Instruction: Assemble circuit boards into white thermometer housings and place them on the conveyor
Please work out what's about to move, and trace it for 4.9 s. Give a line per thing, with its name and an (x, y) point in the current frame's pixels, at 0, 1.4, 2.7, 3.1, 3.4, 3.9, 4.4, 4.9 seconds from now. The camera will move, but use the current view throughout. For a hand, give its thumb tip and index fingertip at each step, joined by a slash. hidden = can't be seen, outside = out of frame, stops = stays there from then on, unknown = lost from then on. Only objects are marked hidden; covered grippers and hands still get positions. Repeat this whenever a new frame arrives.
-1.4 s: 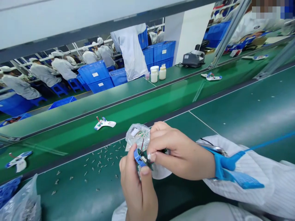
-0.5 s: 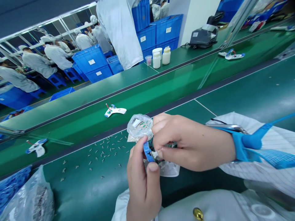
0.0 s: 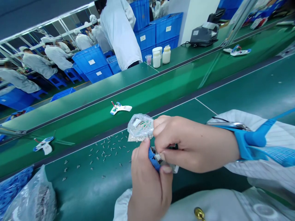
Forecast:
white thermometer housing with circuit board: (121, 109) (131, 102) (133, 148) (138, 150) (131, 143) (133, 151) (132, 146) (135, 140)
left hand: (162, 162)/(148, 138) (153, 148)/(149, 134) (137, 148)/(133, 140) (152, 151)/(140, 147) (147, 150)/(141, 144) (130, 138)/(138, 139) (130, 136)/(139, 137) (140, 146)/(142, 137)
right hand: (163, 151)/(182, 163) (133, 106)/(134, 104) (164, 156)/(162, 150) (144, 149)/(148, 153) (144, 134)/(148, 139) (146, 147)/(140, 150) (147, 143)/(151, 149) (147, 139)/(154, 150)

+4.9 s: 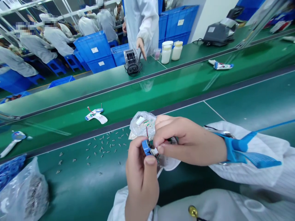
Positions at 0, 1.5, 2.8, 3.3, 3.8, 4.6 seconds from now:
white thermometer housing with circuit board: hidden (161, 158) (227, 60) stops
white thermometer housing with circuit board: (96, 115) (96, 115) hidden (162, 126) (159, 151) (159, 155)
left hand: (148, 151)/(149, 140) (167, 162)/(152, 141) (165, 157)/(163, 142) (150, 141)/(140, 132) (156, 156)/(142, 140) (161, 151)/(151, 143)
right hand: (157, 144)/(164, 157) (171, 150)/(180, 164) unknown

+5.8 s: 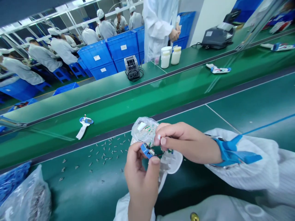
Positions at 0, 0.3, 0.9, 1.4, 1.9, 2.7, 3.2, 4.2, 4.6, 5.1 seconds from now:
white thermometer housing with circuit board: (164, 161) (168, 167) (171, 172) (170, 170) (167, 164) (162, 89) (260, 54) stops
white thermometer housing with circuit board: (84, 126) (84, 126) (84, 126) (84, 126) (84, 126) (84, 126) (108, 112) hidden (119, 159) (141, 178)
left hand: (154, 151)/(147, 146) (159, 160)/(152, 143) (165, 164)/(158, 144) (166, 163)/(161, 142) (162, 162)/(154, 143) (174, 163)/(164, 139) (163, 159)/(161, 141) (138, 150)/(123, 138) (127, 165)/(118, 150) (152, 163)/(145, 152)
right hand: (156, 141)/(160, 150) (161, 151)/(178, 161) (166, 157)/(186, 162) (168, 158)/(187, 157) (167, 154)/(180, 158) (166, 84)/(167, 86) (112, 127)/(112, 124) (167, 140)/(169, 132) (165, 144)/(155, 136) (143, 157)/(145, 160)

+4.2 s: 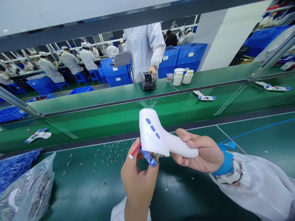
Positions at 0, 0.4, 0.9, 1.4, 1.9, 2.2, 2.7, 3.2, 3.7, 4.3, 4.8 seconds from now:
white thermometer housing with circuit board: (160, 140) (159, 142) hidden hidden (183, 143) (179, 147) hidden hidden hidden hidden hidden
left hand: (151, 153)/(140, 138) (147, 161)/(138, 147) (168, 165)/(160, 154) (158, 152)/(157, 146) (152, 145)/(156, 148) (153, 145)/(157, 151) (154, 147)/(156, 142) (161, 156)/(157, 139) (156, 168)/(151, 144) (164, 173)/(159, 149) (166, 172)/(158, 152)
right hand: (185, 145)/(184, 141) (180, 150)/(169, 143) (160, 158)/(162, 161) (162, 136)/(157, 135) (164, 160)/(156, 162) (163, 162)/(162, 170) (167, 144)/(166, 153) (161, 156)/(167, 168) (168, 155)/(180, 171) (171, 160)/(192, 166) (172, 164)/(189, 172)

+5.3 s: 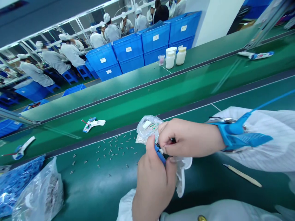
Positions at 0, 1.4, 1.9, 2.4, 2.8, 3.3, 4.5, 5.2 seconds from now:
white thermometer housing with circuit board: (175, 163) (192, 77) stops
white thermometer housing with circuit board: (94, 124) hidden (136, 121) (124, 140) (122, 148) (110, 161) (127, 158) (126, 154)

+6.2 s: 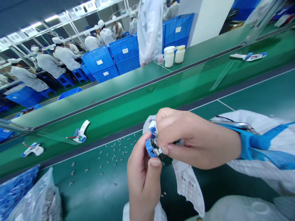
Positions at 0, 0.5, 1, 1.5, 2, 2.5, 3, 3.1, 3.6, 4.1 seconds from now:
white thermometer housing with circuit board: (177, 166) (174, 164) (174, 161) (190, 120) (208, 72) stops
white thermometer housing with circuit board: (81, 132) (81, 132) (81, 132) (81, 132) (76, 139) hidden (161, 146) (161, 151) (145, 149) (136, 158)
left hand: (154, 156)/(146, 135) (158, 153)/(150, 131) (167, 151)/(153, 132) (175, 156)/(163, 136) (164, 161)/(159, 144) (130, 149)/(136, 147) (116, 155)/(121, 156) (128, 149)/(137, 157) (150, 144)/(149, 142) (141, 147)/(132, 138)
right hand: (163, 142)/(173, 157) (162, 142)/(178, 154) (162, 144)/(177, 149) (176, 86)/(179, 85) (105, 138)/(105, 134) (126, 122)/(129, 117) (183, 138)/(180, 121) (182, 147)/(181, 129) (172, 150)/(185, 149) (155, 137)/(155, 137)

